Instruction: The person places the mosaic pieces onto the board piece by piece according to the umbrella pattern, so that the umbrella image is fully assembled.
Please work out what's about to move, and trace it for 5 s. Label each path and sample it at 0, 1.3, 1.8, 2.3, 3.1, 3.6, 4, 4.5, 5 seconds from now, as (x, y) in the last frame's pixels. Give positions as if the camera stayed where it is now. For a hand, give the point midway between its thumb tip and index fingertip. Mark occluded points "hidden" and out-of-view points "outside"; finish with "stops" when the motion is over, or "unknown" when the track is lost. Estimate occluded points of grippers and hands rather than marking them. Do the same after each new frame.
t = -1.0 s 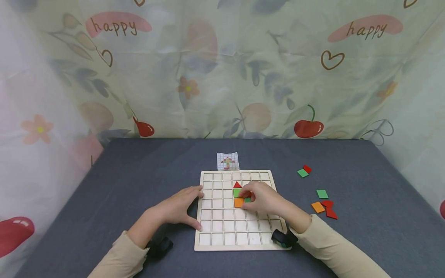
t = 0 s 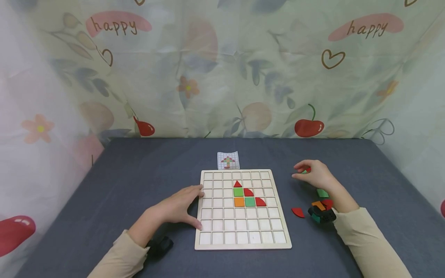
green square tile: (304, 172) (298, 173) (287, 174) (275, 178) (258, 188) (248, 194) (241, 197) (232, 201) (228, 202)
right hand: (290, 171) (296, 173) (286, 174) (274, 178) (258, 188) (249, 194) (242, 197) (234, 201) (230, 200)

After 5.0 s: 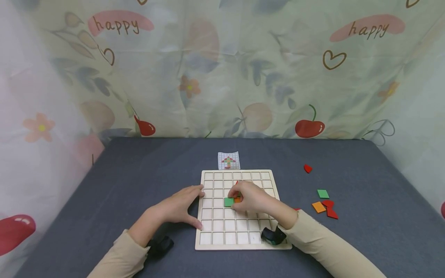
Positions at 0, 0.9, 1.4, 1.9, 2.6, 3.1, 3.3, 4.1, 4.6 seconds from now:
red quarter-circle tile: (308, 168) (308, 168) (308, 168) (307, 167) (307, 166) (305, 167) (301, 167) (276, 174) (266, 181)
right hand: (230, 201) (244, 191) (280, 170) (304, 164) (303, 167) (299, 168) (295, 168) (271, 174) (261, 180)

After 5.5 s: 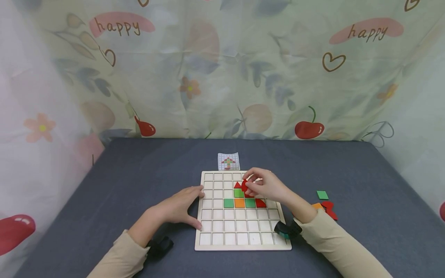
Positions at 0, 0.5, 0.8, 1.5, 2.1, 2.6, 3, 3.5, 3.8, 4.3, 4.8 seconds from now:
red quarter-circle tile: (245, 186) (236, 191) (231, 192) stops
red quarter-circle tile: (298, 213) (298, 213) (298, 213) (298, 213) (298, 213) (298, 213) (298, 213) (297, 212) (294, 206) (284, 196) (276, 192)
right hand: (244, 181) (237, 186) (233, 187) (231, 190) (231, 189) (263, 177) (288, 192) (294, 212) (290, 206) (280, 195) (272, 193)

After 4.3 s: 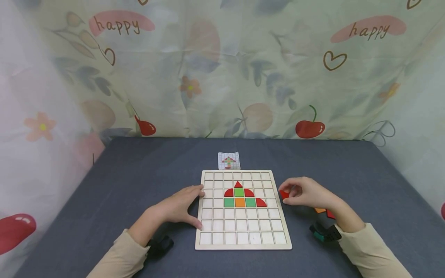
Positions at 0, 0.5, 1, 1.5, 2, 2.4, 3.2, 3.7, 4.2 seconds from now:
red quarter-circle tile: (284, 195) (276, 192) (270, 190) (263, 191) (256, 191) (251, 192) (231, 196) (223, 200) (220, 202)
right hand: (280, 195) (272, 192) (265, 191) (258, 193) (251, 193) (246, 193) (233, 192) (225, 195) (222, 195)

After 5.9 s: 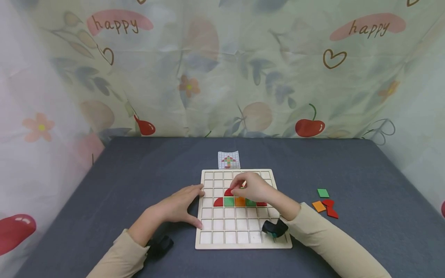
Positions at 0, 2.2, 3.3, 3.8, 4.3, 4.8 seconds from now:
green square tile: (323, 193) (310, 184) (283, 188) (275, 190) (266, 197) (256, 204)
right hand: (232, 190) (302, 184) (277, 187) (272, 191) (263, 196) (256, 204)

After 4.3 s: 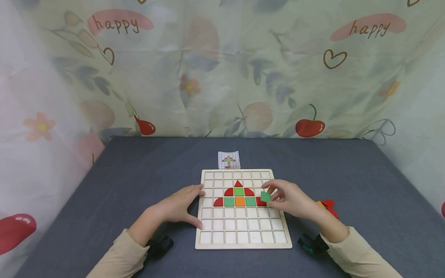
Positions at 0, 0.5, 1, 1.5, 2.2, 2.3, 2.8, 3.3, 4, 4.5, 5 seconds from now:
green square tile: (266, 197) (256, 204) (248, 211) (242, 213) stops
orange square tile: (320, 204) (320, 204) (320, 204) (320, 204) (320, 204) (320, 204) (320, 204) (320, 204) (320, 204) (318, 206) (306, 199)
right hand: (263, 196) (256, 204) (247, 209) (242, 211) (241, 211) (241, 211) (241, 210) (255, 199) (304, 198) (311, 206) (300, 199)

